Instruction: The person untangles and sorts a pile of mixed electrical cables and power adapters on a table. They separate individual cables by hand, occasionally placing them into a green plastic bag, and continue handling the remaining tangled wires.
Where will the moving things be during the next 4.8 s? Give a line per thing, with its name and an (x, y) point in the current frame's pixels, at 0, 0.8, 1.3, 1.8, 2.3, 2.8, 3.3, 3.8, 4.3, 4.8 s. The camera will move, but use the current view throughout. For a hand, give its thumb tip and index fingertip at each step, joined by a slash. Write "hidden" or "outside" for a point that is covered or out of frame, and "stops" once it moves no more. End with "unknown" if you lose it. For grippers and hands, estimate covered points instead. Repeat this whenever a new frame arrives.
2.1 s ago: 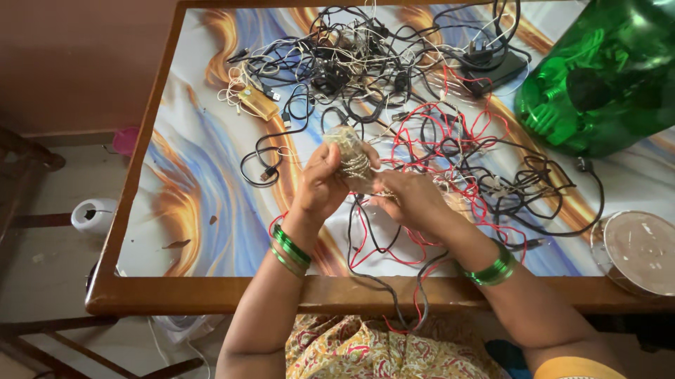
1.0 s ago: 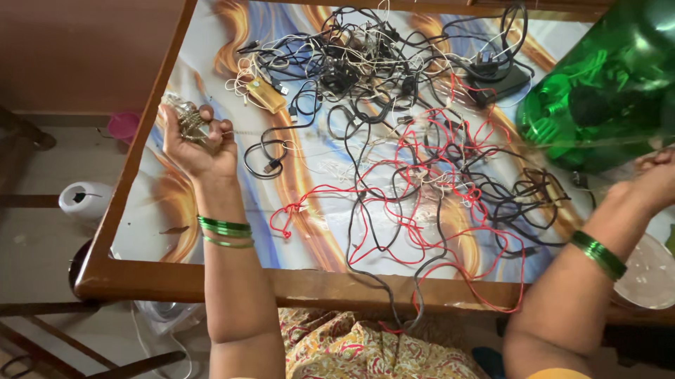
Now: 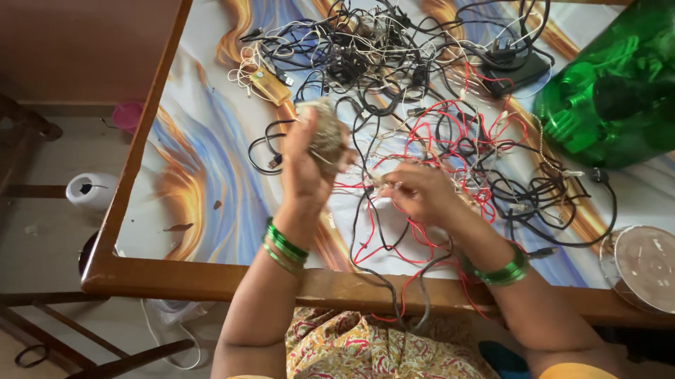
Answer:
string lights wound on a clear plastic battery box: (325, 137) (278, 121) (338, 139) (389, 145) (396, 154) (377, 130) (425, 192) (367, 114) (337, 101) (414, 175)
left hand: (303, 111)/(327, 113) (256, 99)/(280, 105) (319, 115)/(338, 120) (382, 139)/(383, 136) (398, 161)/(385, 139) (380, 141)/(358, 126) (409, 199)/(417, 171) (364, 130)/(348, 114) (333, 115)/(318, 103) (397, 181)/(413, 163)
right hand: (388, 190)/(381, 178) (530, 116)/(530, 125) (428, 159)/(443, 136) (454, 152)/(450, 152) (446, 163)/(443, 160) (417, 202)/(416, 194) (450, 154)/(449, 151) (403, 191)/(400, 181) (422, 190)/(424, 180) (479, 138)/(473, 140)

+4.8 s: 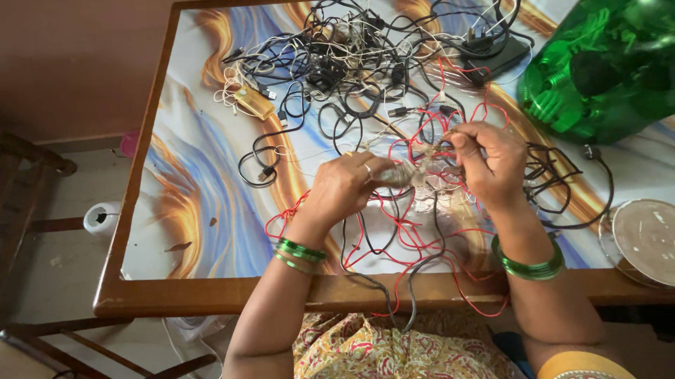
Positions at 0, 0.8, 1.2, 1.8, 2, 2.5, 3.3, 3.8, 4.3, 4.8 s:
string lights wound on a clear plastic battery box: (394, 176) (362, 132) (384, 164) (371, 182) (368, 191) (335, 160) (327, 154) (317, 147) (348, 158) (188, 145)
left hand: (380, 183)/(392, 164) (345, 149)/(343, 133) (365, 169)/(382, 151) (357, 181)/(368, 176) (351, 172)/(369, 174) (302, 146)/(330, 140) (289, 135)/(323, 134) (281, 131)/(318, 130) (330, 135)/(345, 140) (135, 136)/(175, 125)
right hand: (452, 134)/(448, 136) (389, 198)/(384, 185) (424, 170)/(409, 161) (393, 189)/(384, 175) (394, 186)/(382, 172) (411, 169)/(404, 155) (385, 183)/(382, 164) (395, 168)/(393, 162) (383, 207)/(371, 206) (394, 203)/(392, 186)

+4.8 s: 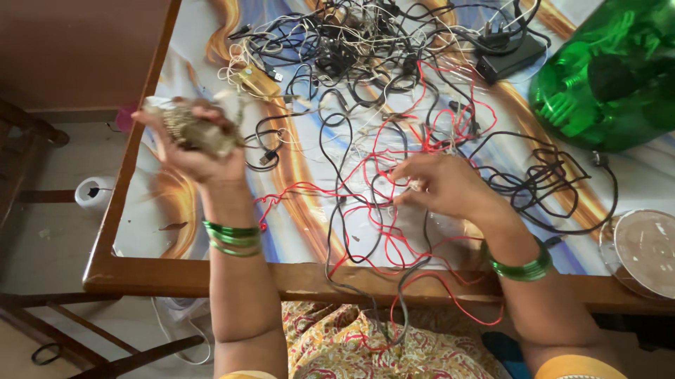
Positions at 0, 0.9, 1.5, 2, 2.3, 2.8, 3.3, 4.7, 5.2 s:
string lights wound on a clear plastic battery box: (194, 127) (306, 150) (213, 128) (166, 140) (180, 137) (277, 133) (359, 157) (317, 99) (318, 100)
left hand: (139, 115)/(181, 105) (258, 131)/(307, 133) (195, 109)/(203, 105) (153, 117)/(161, 120) (159, 115)/(162, 120) (281, 119)/(276, 115) (343, 136)/(367, 144) (312, 111)/(296, 92) (309, 110)/(298, 93)
right hand: (403, 197)/(401, 179) (384, 198)/(378, 144) (438, 138)/(433, 137) (628, 106)/(624, 110) (631, 121)/(633, 125) (573, 104)/(587, 94) (410, 157)/(405, 145) (397, 186)/(384, 168) (400, 217)/(394, 212)

